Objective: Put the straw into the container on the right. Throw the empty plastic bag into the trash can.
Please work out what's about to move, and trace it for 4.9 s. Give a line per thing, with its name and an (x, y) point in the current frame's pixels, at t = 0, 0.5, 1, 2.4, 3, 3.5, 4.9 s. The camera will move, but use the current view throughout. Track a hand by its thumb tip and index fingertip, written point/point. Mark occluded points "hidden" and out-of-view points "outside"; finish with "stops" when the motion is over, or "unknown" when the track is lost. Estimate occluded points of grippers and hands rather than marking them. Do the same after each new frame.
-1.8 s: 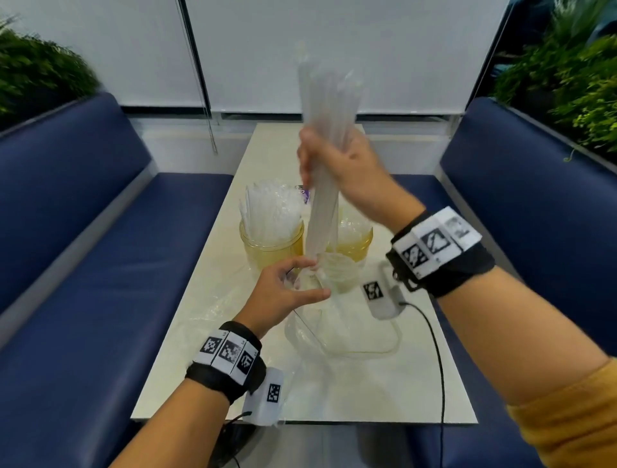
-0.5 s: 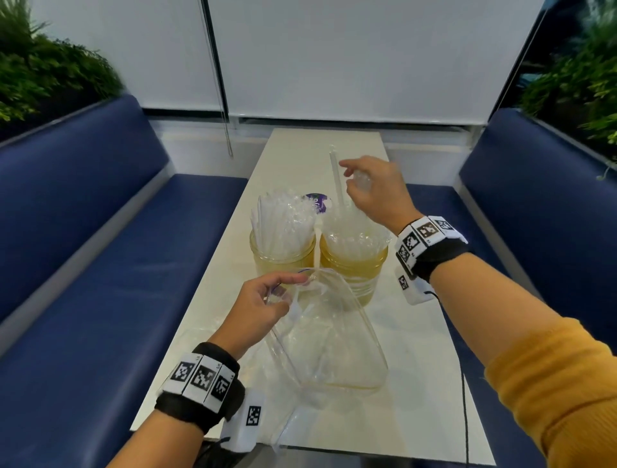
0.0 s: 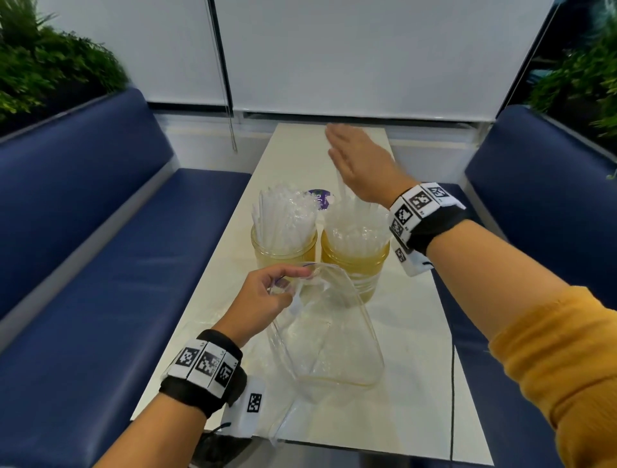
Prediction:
single wrapped straw: hidden hidden hidden hidden (401, 121) (373, 184) hidden
clear plastic zip bag: (316, 338) (317, 334) (317, 334) (316, 344) (307, 347) (301, 355) (312, 285)
left hand: (287, 299)/(311, 274) (285, 300)/(309, 274) (282, 307)/(305, 279) (290, 305)/(303, 294) (289, 314)/(305, 305) (286, 316)/(302, 308) (238, 250)/(243, 259)
right hand: (334, 150)/(331, 133) (338, 187)/(334, 173) (334, 191)/(329, 197) (373, 215)/(367, 206) (386, 147)/(450, 55) (360, 192)/(363, 190) (386, 214)/(373, 218)

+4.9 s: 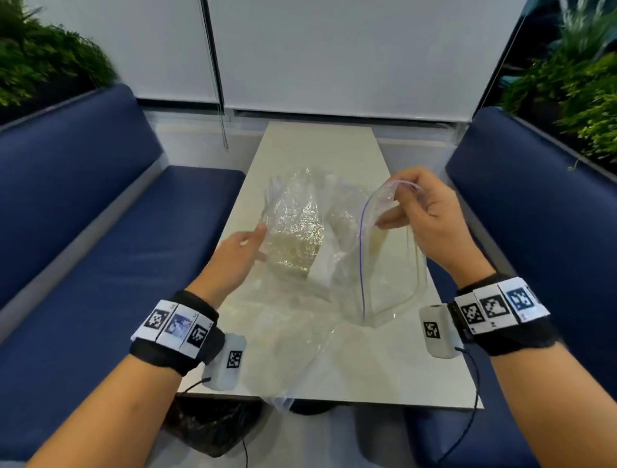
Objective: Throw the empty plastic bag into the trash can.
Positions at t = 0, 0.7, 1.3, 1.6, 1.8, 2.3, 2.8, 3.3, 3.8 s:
clear plastic zip bag: (333, 251) (282, 308) (266, 334) (270, 294) (271, 292) (275, 281) (310, 260) (312, 289) (288, 264)
left hand: (264, 224)/(264, 235) (222, 270)/(223, 283) (223, 301)/(241, 293) (214, 274)/(219, 275) (224, 278)/(232, 268) (250, 263)/(266, 260) (249, 260)/(256, 225) (275, 269)/(281, 247) (281, 265)/(284, 247)
right hand: (398, 186)/(387, 189) (329, 261)/(328, 258) (304, 333)/(317, 295) (322, 288)/(361, 271) (316, 294)/(335, 273) (311, 307)/(293, 297) (350, 269)/(339, 258) (375, 271)/(355, 272) (285, 313)/(288, 236)

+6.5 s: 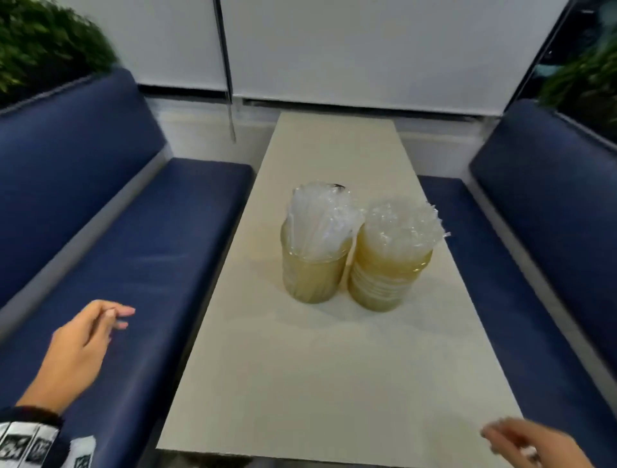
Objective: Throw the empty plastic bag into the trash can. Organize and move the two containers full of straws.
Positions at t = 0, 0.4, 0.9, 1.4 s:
yellowish jar of straws: (315, 257) (315, 257) (324, 235) (326, 200)
amber ribbed jar of straws: (389, 264) (389, 264) (376, 244) (371, 209)

